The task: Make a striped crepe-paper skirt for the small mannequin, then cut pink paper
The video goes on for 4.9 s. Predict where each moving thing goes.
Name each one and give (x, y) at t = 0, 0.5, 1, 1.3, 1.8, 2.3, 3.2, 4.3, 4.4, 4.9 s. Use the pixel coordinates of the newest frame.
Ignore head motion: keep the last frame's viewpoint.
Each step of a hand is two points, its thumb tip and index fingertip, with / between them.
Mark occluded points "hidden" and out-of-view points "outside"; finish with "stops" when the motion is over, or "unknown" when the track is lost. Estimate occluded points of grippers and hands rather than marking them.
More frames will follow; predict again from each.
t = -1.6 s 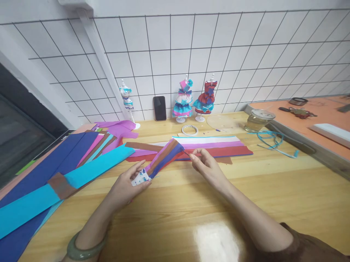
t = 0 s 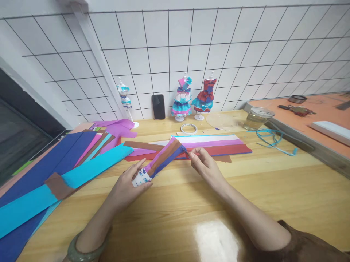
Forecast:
black thread snips: (188, 152) (188, 151) (188, 151) (187, 152) (187, 153) (187, 152) (187, 152) (205, 146) (205, 146) (197, 148)
right hand: (191, 154)/(191, 157) (191, 153)/(192, 157) (191, 153)/(193, 156) (191, 154)/(192, 157) (190, 155)/(190, 157) (190, 154)/(191, 156) (190, 153)/(192, 157) (196, 150)/(195, 146) (197, 149)/(194, 145) (194, 150)/(189, 152)

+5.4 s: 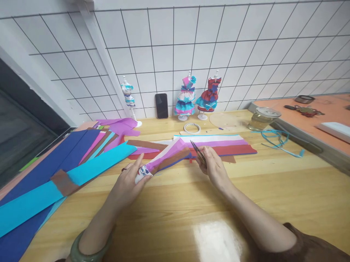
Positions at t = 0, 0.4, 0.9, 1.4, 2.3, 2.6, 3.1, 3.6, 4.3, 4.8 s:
small mannequin with striped crepe-paper skirt: (163, 160) (160, 158) (160, 157) (157, 155) (159, 157) (161, 157) (163, 160) stops
black thread snips: (199, 153) (193, 156) (192, 155) (190, 153) (190, 152) (191, 152) (193, 155) stops
right hand: (204, 148)/(199, 155) (196, 153)/(197, 162) (196, 153)/(197, 162) (195, 155)/(194, 161) (194, 155)/(193, 158) (194, 154)/(194, 159) (195, 154)/(193, 159) (196, 153)/(194, 160) (196, 153)/(199, 164) (195, 153)/(195, 164)

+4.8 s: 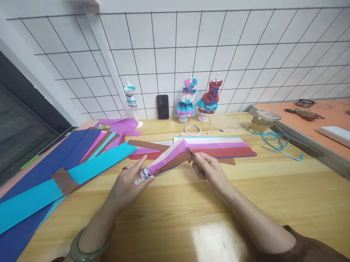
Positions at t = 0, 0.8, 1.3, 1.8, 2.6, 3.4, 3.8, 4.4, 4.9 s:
left hand: (151, 177)/(146, 155) (151, 178)/(147, 157) (151, 177)/(148, 157) (152, 177)/(149, 157) (150, 174)/(145, 156) (148, 172)/(145, 156) stops

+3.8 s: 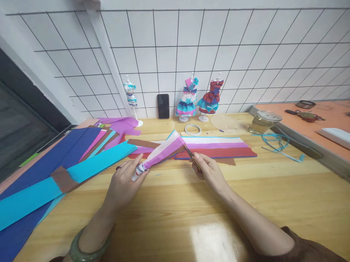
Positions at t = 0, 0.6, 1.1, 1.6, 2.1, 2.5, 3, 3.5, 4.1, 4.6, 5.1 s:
black thread snips: (190, 154) (191, 155) (191, 156) (190, 156) (190, 155) (190, 156) (191, 156) (191, 156) (190, 155) (195, 150) (200, 156)
left hand: (147, 170)/(143, 154) (146, 170)/(144, 155) (146, 170)/(145, 156) (147, 171)/(146, 156) (147, 172)/(149, 157) (148, 172)/(148, 158) (150, 173)/(150, 159) (146, 171)/(144, 157) (144, 169)/(143, 154) (144, 169)/(145, 155) (146, 172)/(150, 157)
right hand: (194, 154)/(192, 163) (194, 154)/(193, 165) (194, 154)/(192, 164) (194, 155)/(191, 164) (193, 154)/(191, 164) (193, 155)/(194, 166) (193, 154)/(190, 165) (194, 154)/(192, 164) (191, 158)/(191, 165) (197, 155)/(195, 155) (186, 161)/(189, 165)

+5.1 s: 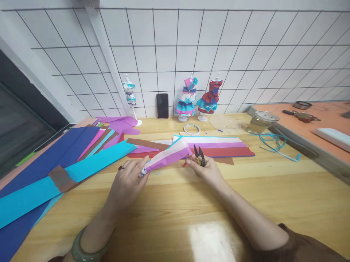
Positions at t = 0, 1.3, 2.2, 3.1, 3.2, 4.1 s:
small mannequin with striped crepe-paper skirt: (164, 156) (158, 152) (160, 152) (163, 155) stops
black thread snips: (200, 156) (193, 156) (193, 152) stops
left hand: (145, 171)/(149, 157) (144, 168)/(142, 152) (144, 169)/(143, 154) (146, 170)/(148, 156) stops
right hand: (186, 160)/(189, 165) (193, 162)/(192, 163) (194, 157)/(191, 154) (191, 159)/(192, 156) stops

